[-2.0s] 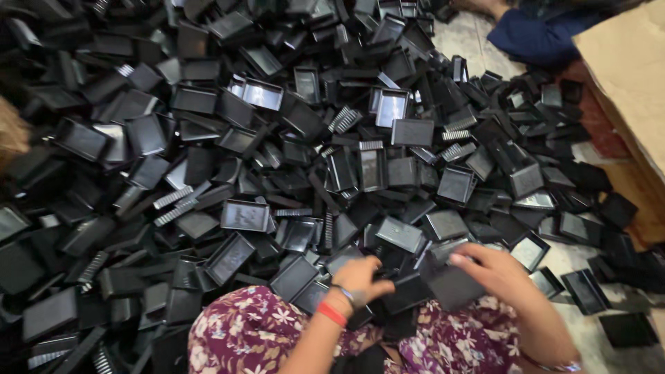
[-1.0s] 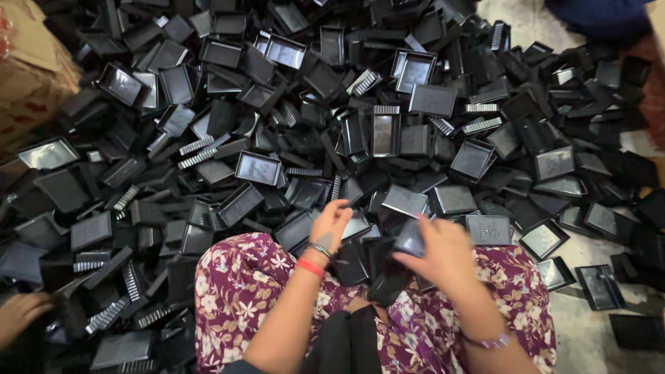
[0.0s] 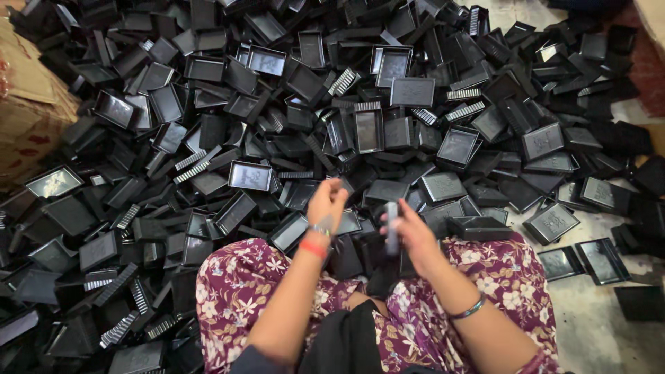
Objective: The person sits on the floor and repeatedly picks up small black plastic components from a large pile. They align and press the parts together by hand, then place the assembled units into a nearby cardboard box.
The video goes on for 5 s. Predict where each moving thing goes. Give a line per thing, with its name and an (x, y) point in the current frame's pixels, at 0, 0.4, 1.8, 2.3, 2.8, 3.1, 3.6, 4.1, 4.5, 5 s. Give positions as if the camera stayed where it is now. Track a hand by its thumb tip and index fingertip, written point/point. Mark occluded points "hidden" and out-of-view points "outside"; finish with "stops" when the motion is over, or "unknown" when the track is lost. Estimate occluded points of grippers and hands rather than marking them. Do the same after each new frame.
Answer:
black plastic case: (392, 226) (399, 218) (373, 224) (428, 228) (463, 251) stops
black plastic case: hidden hidden hidden hidden hidden hidden hidden hidden (393, 221) (384, 203)
black plastic case half: hidden hidden hidden hidden hidden hidden hidden (369, 264) (340, 187) (366, 201)
left hand: (345, 190)/(337, 180) (323, 199)/(315, 191) (368, 223)/(365, 210) (351, 217)/(345, 206) (368, 264)/(364, 246) (358, 245)/(362, 240) (375, 227)/(376, 220) (369, 248)/(367, 239) (326, 196)/(327, 184) (357, 207)/(371, 203)
right hand: (395, 223)/(395, 200) (400, 224)/(397, 203) (379, 243)/(378, 213) (452, 205)/(441, 200) (400, 217)/(401, 195) (379, 248)/(379, 230) (387, 239)/(377, 221) (391, 252)/(385, 240) (414, 212)/(418, 200) (393, 237)/(391, 222)

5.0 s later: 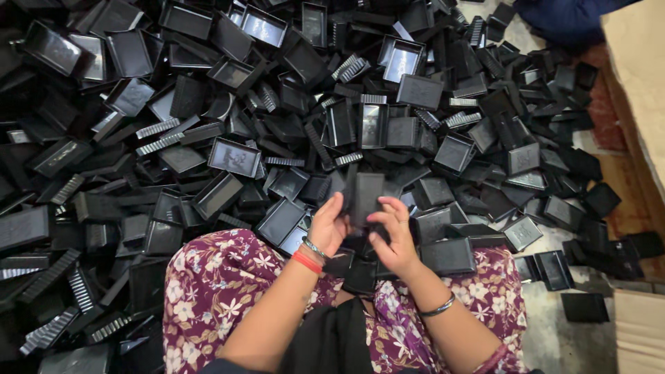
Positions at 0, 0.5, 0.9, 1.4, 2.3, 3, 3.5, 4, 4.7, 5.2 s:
black plastic case: (367, 199) (384, 204) (355, 209) (433, 273) hidden hidden hidden hidden hidden hidden
black plastic case half: (348, 195) (363, 208) hidden hidden hidden hidden hidden hidden hidden hidden
black plastic case: hidden hidden hidden hidden (382, 231) (368, 213) (373, 219) (365, 219) (440, 247) hidden
left hand: (339, 200)/(352, 197) (366, 226)/(358, 191) (359, 215)/(341, 191) (355, 230)/(350, 227) (362, 219)/(359, 214) (355, 213)/(354, 206) (367, 227)/(354, 191) (362, 218)/(347, 197) (348, 235)/(344, 228) (375, 222)/(380, 227)
right hand: (373, 234)/(374, 219) (391, 219)/(391, 197) (362, 235)/(367, 207) (431, 256)/(428, 237) (419, 217)/(385, 208) (391, 225)/(388, 203) (384, 231)/(386, 206) (364, 244)/(372, 208) (430, 253)/(431, 225) (369, 243)/(385, 202)

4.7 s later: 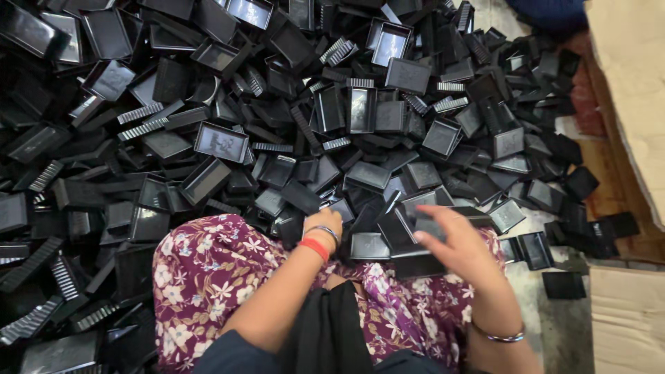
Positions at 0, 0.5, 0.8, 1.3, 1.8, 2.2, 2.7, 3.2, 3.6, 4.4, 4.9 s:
black plastic case: hidden (376, 210) (406, 207) (399, 219) (376, 227) (377, 223) (425, 250) (382, 272) stops
black plastic case: hidden hidden hidden hidden hidden hidden hidden hidden (366, 218) (347, 208) (358, 201)
left hand: (338, 222)/(333, 215) (364, 208)/(369, 213) (350, 212)/(351, 201) (354, 207)/(343, 183) (366, 227)/(377, 187) (376, 225)/(383, 192) (387, 211)/(379, 193) (355, 195)/(351, 192) (300, 188)/(298, 188) (339, 217)/(332, 205) (349, 207)/(335, 185)
right hand: (418, 237)/(419, 209) (358, 229)/(374, 188) (405, 205)/(419, 183) (402, 212)/(409, 187) (393, 236)/(389, 205) (385, 251)/(383, 205) (437, 221)/(434, 201) (357, 234)/(378, 178) (367, 217)/(370, 192) (348, 225)/(359, 191) (359, 227)/(365, 192)

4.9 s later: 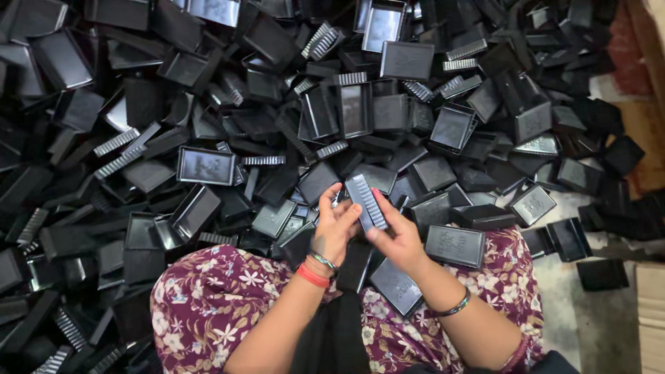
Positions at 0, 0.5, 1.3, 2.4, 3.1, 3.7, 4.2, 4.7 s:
black plastic case: (366, 203) (364, 217) (360, 220) (391, 238) (351, 227) hidden hidden hidden
black plastic case: hidden hidden hidden hidden hidden (359, 212) (362, 199) (350, 197)
left hand: (357, 209)/(341, 185) (337, 183)/(350, 191) (327, 177)/(344, 200) (332, 185)/(321, 172) (301, 176)/(298, 166) (340, 222)/(335, 218) (301, 192)/(292, 189) (352, 214)/(330, 182)
right hand: (369, 232)/(373, 192) (378, 223)/(372, 197) (359, 238)/(368, 210) (416, 231)/(405, 194) (359, 232)/(363, 224) (360, 209)/(353, 180) (361, 207)/(362, 179) (355, 211)/(356, 185)

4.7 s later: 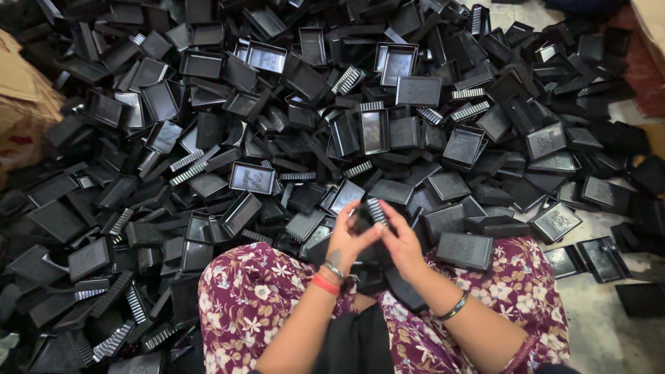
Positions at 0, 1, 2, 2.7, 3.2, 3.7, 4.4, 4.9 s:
black plastic case: (464, 249) (464, 249) (464, 249) (464, 249) (464, 249) (455, 263) (482, 230) (461, 222)
black plastic case: (405, 289) (405, 289) (405, 289) (405, 289) (405, 289) (390, 304) (374, 259) (389, 277)
black plastic case: (374, 214) (369, 247) (425, 216) (546, 224) (535, 233) hidden hidden hidden
left hand: (376, 230)/(356, 201) (331, 203)/(354, 221) (397, 224)/(398, 234) (371, 237)/(369, 212) (389, 249)/(402, 225) (418, 302)/(420, 257) (378, 227)/(383, 223) (402, 267)/(388, 241)
right hand: (378, 227)/(380, 203) (377, 265)/(370, 238) (444, 194)/(446, 187) (571, 216)/(551, 206) (538, 216)/(533, 207) (442, 264)/(458, 232) (494, 211)/(496, 203) (459, 209)/(486, 193)

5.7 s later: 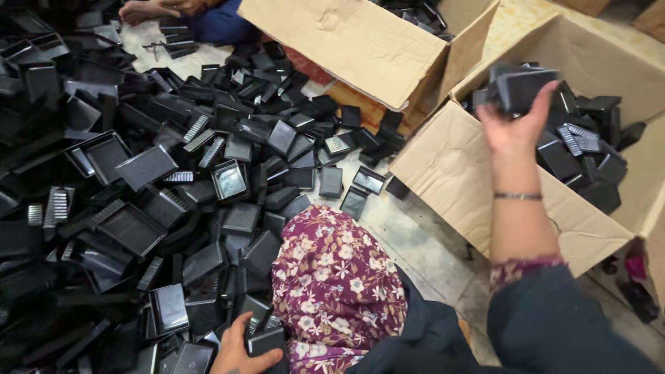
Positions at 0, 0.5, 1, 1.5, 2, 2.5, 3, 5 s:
black plastic case: (266, 345) (216, 355) (215, 330) (298, 316) (204, 327) (206, 316) (201, 320) hidden
left hand: (275, 355)/(246, 312) (229, 350)/(192, 323) (200, 331)/(180, 327) (292, 298)/(251, 284) (166, 337)/(158, 332) (175, 323)/(164, 322) (176, 328)/(162, 323) (228, 306)/(213, 301)
right hand: (552, 90)/(519, 84) (271, 318)/(257, 281) (295, 269)/(298, 246) (297, 272)/(286, 266) (311, 239)/(287, 228) (316, 254)/(283, 238) (316, 319)/(284, 297) unknown

